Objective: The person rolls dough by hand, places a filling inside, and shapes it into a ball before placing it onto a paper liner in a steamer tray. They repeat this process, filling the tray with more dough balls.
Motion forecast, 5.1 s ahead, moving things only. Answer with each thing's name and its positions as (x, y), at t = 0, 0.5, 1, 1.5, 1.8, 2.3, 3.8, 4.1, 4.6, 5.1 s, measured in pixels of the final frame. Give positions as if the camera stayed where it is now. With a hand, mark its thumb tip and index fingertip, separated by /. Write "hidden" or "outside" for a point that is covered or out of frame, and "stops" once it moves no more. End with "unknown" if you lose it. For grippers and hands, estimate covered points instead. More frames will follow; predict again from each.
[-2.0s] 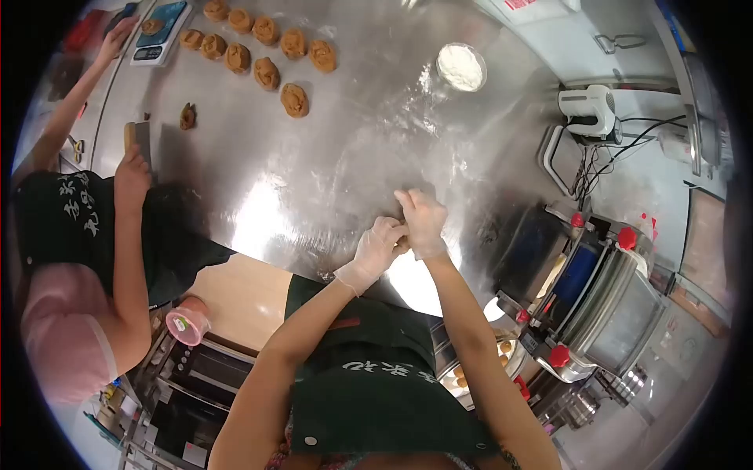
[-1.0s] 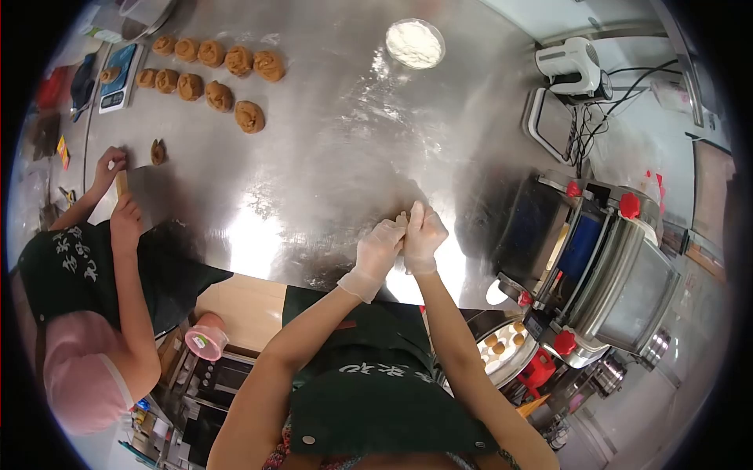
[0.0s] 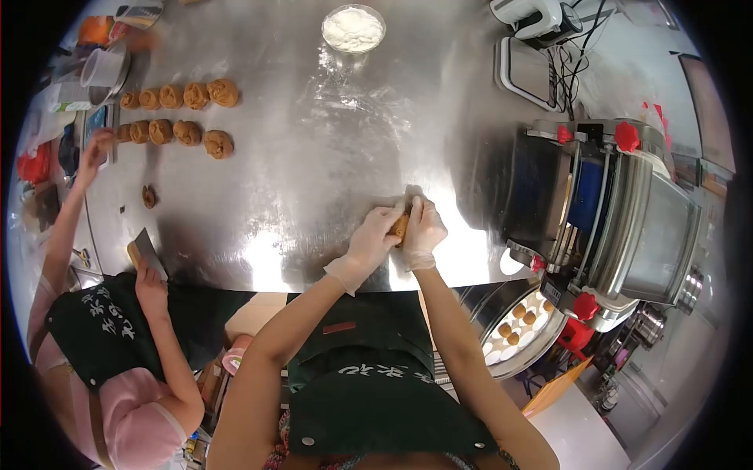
brown dough ball: (400, 227) (397, 227) (396, 223) (395, 237) (394, 252) (400, 259) (386, 259) (387, 252) (389, 244) (391, 235)
left hand: (399, 237)/(403, 210) (394, 238)/(401, 205) (391, 234)/(402, 202) (390, 246)/(400, 216) (391, 258)/(403, 230) (401, 280)/(411, 241) (396, 251)/(390, 211) (407, 260)/(404, 211) (416, 246)/(407, 192) (424, 232)/(408, 185)
right hand: (417, 198)/(420, 201) (416, 203)/(413, 209) (408, 196)/(412, 200) (415, 207)/(417, 213) (415, 221)/(417, 225) (423, 244)/(422, 242) (421, 239)/(372, 213) (406, 217)/(355, 213) (421, 209)/(365, 196) (426, 207)/(380, 186)

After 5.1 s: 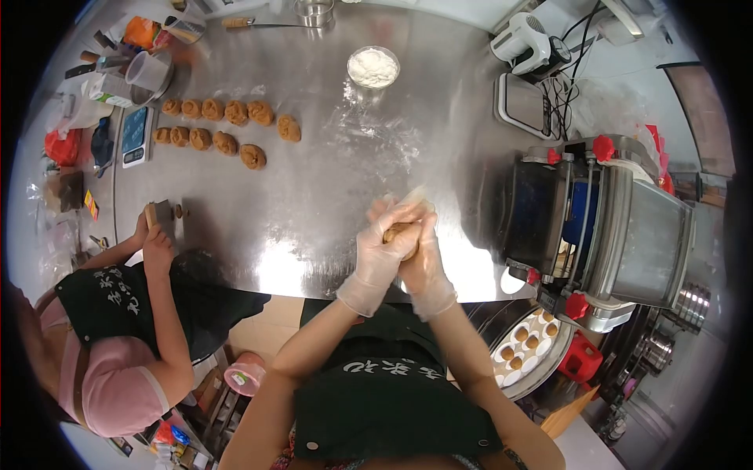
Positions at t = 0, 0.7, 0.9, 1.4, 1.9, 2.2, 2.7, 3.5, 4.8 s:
brown dough ball: (399, 234) (416, 243) (417, 241) (431, 247) (434, 251) (416, 260) (376, 271) (379, 240) (384, 229)
left hand: (426, 230)/(414, 194) (426, 245)/(427, 191) (437, 248)/(420, 190) (437, 238)/(426, 200) (432, 234)/(419, 205) (427, 251)/(416, 210) (379, 264)/(379, 231) (371, 252)/(370, 217) (384, 230)/(382, 195)
right hand: (428, 211)/(392, 196) (433, 210)/(396, 201) (438, 208)/(399, 197) (455, 216)/(413, 200) (434, 221)/(412, 203) (427, 226)/(396, 213) (388, 250)/(374, 236) (389, 252)/(401, 230) (392, 234)/(399, 206)

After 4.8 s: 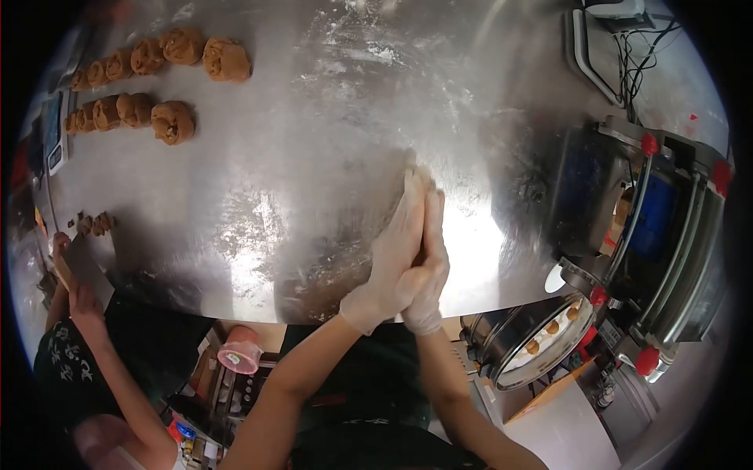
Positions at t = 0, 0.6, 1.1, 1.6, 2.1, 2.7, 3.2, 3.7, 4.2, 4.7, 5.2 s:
brown dough ball: (420, 250) (421, 252) (421, 254) (417, 265) (424, 256) (425, 262) (427, 267) (419, 269) (421, 265) (552, 371) (537, 334)
left hand: (432, 272)/(410, 173) (433, 262)/(404, 168) (422, 285)/(409, 205) (425, 249)/(389, 167) (431, 278)/(404, 203) (435, 255)/(414, 181) (429, 293)/(419, 220) (385, 255)/(380, 208) (380, 245)/(394, 209) (474, 285)/(492, 256) (468, 275)/(483, 251)
right hand: (439, 266)/(441, 194) (444, 262)/(446, 195) (444, 255)/(445, 185) (438, 264)/(438, 206) (436, 256)/(441, 193) (438, 273)/(436, 214) (478, 251)/(469, 188) (434, 267)/(463, 221) (401, 268)/(425, 235) (535, 363)/(556, 359) (517, 326)/(533, 321)

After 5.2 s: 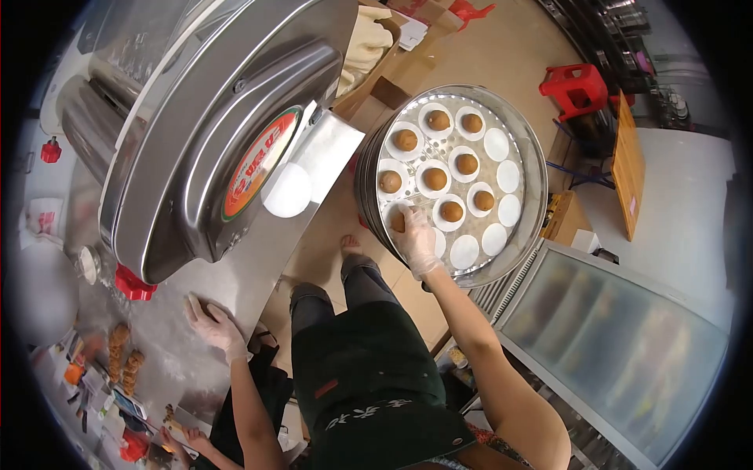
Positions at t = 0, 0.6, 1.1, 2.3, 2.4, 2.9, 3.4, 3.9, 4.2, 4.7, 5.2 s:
brown dough ball: (121, 333) (121, 333) (121, 333) (134, 332) (148, 332) (149, 334) (149, 334) (184, 332) (181, 342) (179, 337) (175, 346)
left hand: (209, 305)/(191, 294) (203, 309)/(184, 299) (146, 335)/(136, 327) (137, 332)/(121, 328) (150, 331)/(131, 327) (166, 345)/(153, 349) (158, 347)/(141, 347) (194, 331)/(174, 319) (190, 347)/(167, 338) (191, 358)/(177, 344) (177, 357)/(169, 350)
right hand: (392, 231)/(401, 206) (254, 353)/(240, 335) (197, 411)/(194, 408) (170, 345)/(167, 337) (162, 332)/(160, 324) (163, 331)/(162, 326) (168, 329)/(168, 322) (160, 316)/(161, 307) (160, 318)/(154, 312) (166, 319)/(167, 314) (155, 334)/(157, 327)

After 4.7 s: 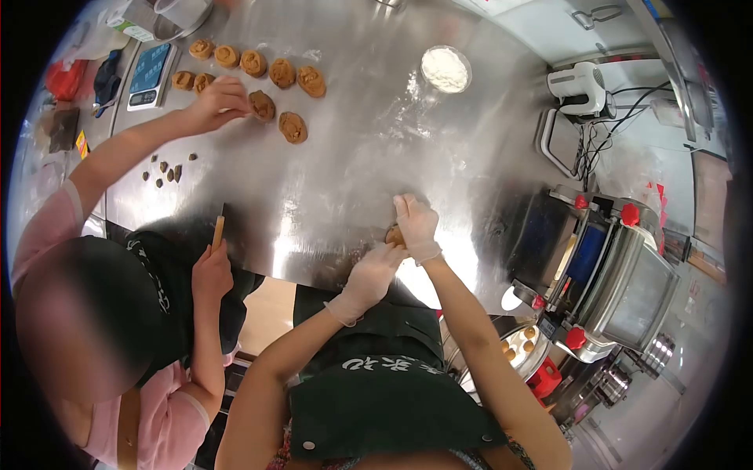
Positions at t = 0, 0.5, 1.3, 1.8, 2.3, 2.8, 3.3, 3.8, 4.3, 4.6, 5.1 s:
left hand: (393, 268)/(406, 249) (370, 238)/(380, 228) (375, 246)/(375, 233) (364, 252)/(367, 241) (410, 240)/(413, 234) (424, 352)/(429, 347) (376, 403)/(380, 399) (369, 385)/(374, 379) (391, 235)/(389, 215) (401, 238)/(399, 219) (404, 243)/(406, 235)
right hand: (396, 202)/(401, 202) (387, 198)/(395, 198) (392, 253)/(402, 240) (404, 260)/(413, 246) (438, 330)/(444, 320) (311, 417)/(311, 417) (214, 406)/(215, 407) (271, 400)/(269, 399) (414, 351)/(414, 343) (438, 295)/(434, 289) (410, 206)/(413, 211)

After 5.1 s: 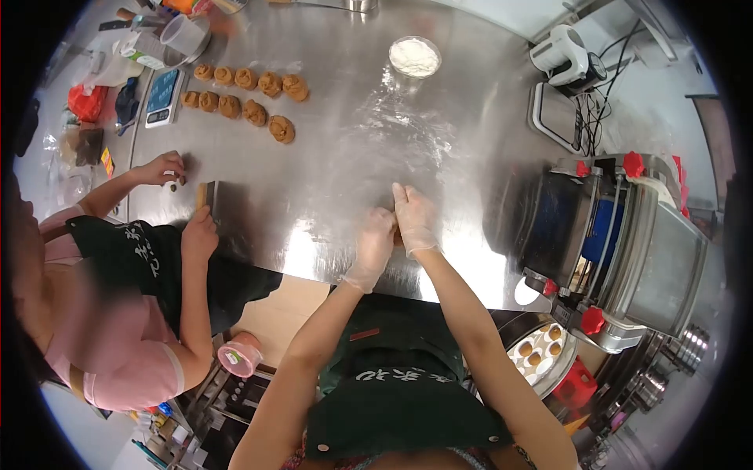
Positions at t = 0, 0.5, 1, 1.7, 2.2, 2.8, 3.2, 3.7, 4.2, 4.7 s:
left hand: (393, 229)/(395, 221) (389, 226)/(395, 213) (383, 237)/(395, 228) (394, 248)/(388, 225) (390, 239)/(389, 221) (385, 229)/(384, 222) (395, 228)/(394, 217) (391, 225)/(394, 213) (392, 249)/(401, 238) (388, 244)/(399, 235)
right hand: (395, 191)/(401, 197) (416, 198)/(420, 194) (406, 204)/(414, 194) (389, 197)/(394, 194) (382, 190)/(392, 203) (400, 183)/(405, 193) (410, 191)/(412, 197) (420, 202)/(421, 201) (411, 213)/(415, 207) (414, 220)/(420, 215)

